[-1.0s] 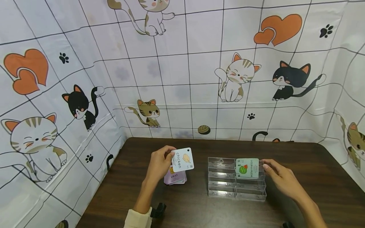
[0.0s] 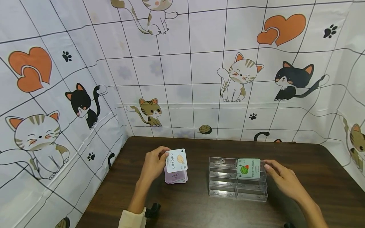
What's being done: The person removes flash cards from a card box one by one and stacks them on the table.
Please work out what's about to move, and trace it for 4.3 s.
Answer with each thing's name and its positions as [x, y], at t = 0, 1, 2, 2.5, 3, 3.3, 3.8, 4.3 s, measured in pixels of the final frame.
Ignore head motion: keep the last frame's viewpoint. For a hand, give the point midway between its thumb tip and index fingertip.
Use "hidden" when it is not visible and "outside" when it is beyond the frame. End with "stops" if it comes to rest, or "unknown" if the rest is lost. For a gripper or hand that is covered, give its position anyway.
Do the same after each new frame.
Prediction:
white chicken flash card: [176, 160] [172, 162] [174, 164] [174, 166] [175, 168] [176, 168] [177, 170] [180, 173]
left hand: [170, 152] [166, 153] [168, 156] [169, 158] [169, 159] stops

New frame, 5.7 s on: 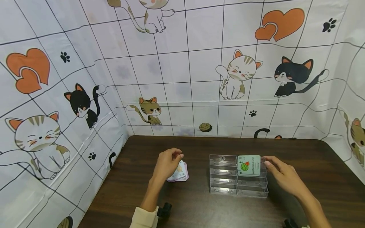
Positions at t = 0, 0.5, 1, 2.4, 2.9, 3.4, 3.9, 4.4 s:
left hand: [184, 154] [191, 153] [201, 153] [216, 155] [221, 154] [225, 153] [231, 153] [238, 153]

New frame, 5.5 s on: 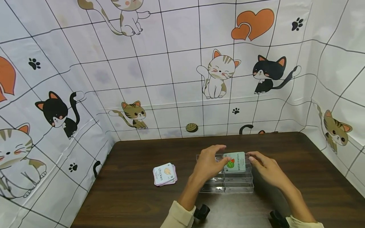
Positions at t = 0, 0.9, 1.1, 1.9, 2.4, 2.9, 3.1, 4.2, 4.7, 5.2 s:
green watermelon flash card: [235, 162] [235, 162] [234, 161] [231, 156] [225, 155] [220, 156] [216, 156] [202, 156] [198, 157] [192, 157]
left hand: [230, 152] [230, 156] [229, 155] [224, 151] [218, 150] [213, 150] [210, 150] [195, 150] [191, 151] [185, 152]

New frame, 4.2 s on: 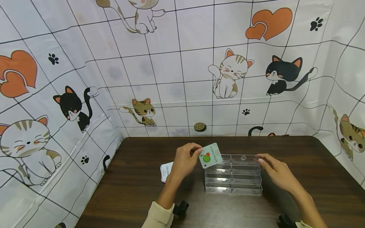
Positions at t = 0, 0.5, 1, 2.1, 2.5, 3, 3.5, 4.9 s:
green watermelon flash card: [210, 156] [206, 156] [199, 156] [188, 156] [183, 156] [177, 156] [174, 157] [170, 160]
left hand: [204, 150] [199, 150] [193, 150] [181, 150] [177, 150] [170, 151] [167, 150] [163, 153]

